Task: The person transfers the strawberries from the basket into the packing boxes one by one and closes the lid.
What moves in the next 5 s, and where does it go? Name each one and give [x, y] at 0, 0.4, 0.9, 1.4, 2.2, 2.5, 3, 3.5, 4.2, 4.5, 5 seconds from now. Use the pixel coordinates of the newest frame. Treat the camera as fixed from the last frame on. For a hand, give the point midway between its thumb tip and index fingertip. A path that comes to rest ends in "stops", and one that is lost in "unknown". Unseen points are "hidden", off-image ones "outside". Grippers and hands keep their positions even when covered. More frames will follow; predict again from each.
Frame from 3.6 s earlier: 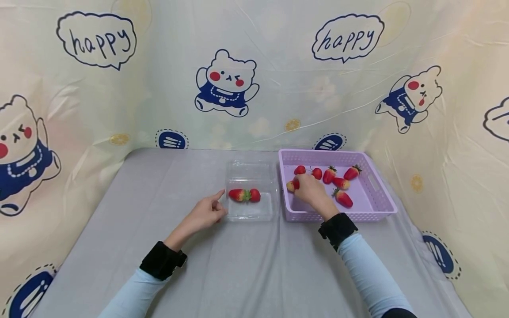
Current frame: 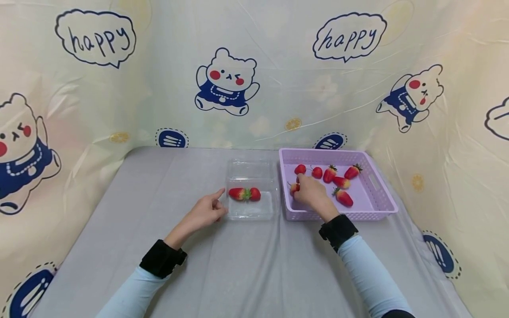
long red and yellow strawberry with thin stem: [294, 188] [295, 187] [296, 185] [295, 182] [291, 177] [289, 177] [282, 180] [277, 181] [271, 184] [269, 185] [265, 188]
right hand: [287, 190] [287, 191] [287, 188] [286, 184] [282, 178] [278, 179] [271, 182] [267, 182] [262, 186] [259, 186] [257, 190]

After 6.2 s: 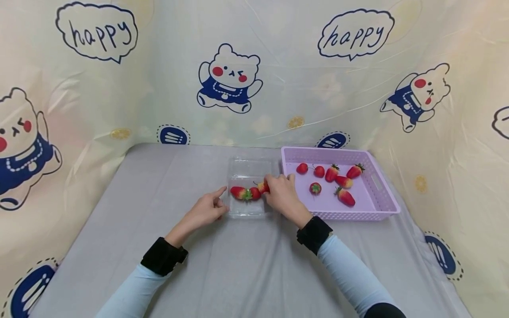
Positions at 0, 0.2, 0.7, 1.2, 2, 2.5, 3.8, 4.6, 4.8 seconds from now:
right hand: [257, 189] [257, 190] [257, 191] [258, 193] [256, 192] [263, 184] [307, 186] [309, 191] [306, 192]

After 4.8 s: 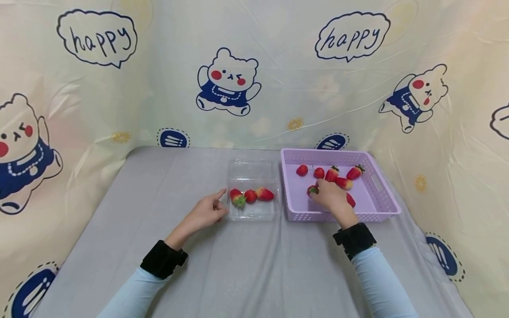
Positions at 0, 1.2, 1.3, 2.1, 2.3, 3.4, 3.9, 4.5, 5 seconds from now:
round strawberry with green leaves: [313, 191] [309, 193] [308, 193] [309, 195] [309, 195] [307, 189] [304, 186] [300, 185] [296, 183]
right hand: [306, 194] [300, 194] [300, 195] [301, 197] [301, 197] [298, 191] [295, 189] [291, 186] [287, 184]

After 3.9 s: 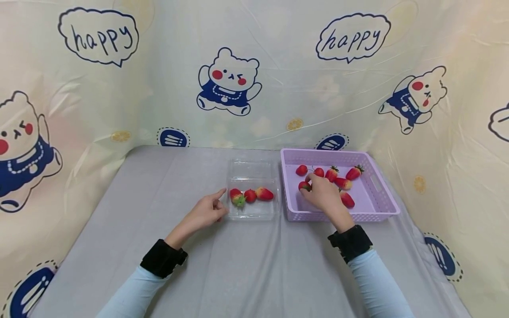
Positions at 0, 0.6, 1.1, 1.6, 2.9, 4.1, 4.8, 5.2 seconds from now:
round strawberry with green leaves: [304, 186] [300, 185] [296, 183] [292, 183] [280, 185] [271, 192] [269, 195] [267, 197]
right hand: [295, 189] [291, 186] [287, 184] [284, 184] [271, 188] [262, 195] [262, 197] [258, 200]

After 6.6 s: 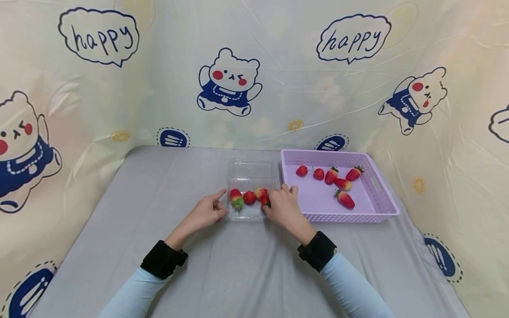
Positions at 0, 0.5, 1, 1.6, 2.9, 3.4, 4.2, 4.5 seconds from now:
right hand: [259, 205] [259, 204] [260, 204] [259, 205] [262, 196] [266, 192] [283, 183] [292, 184]

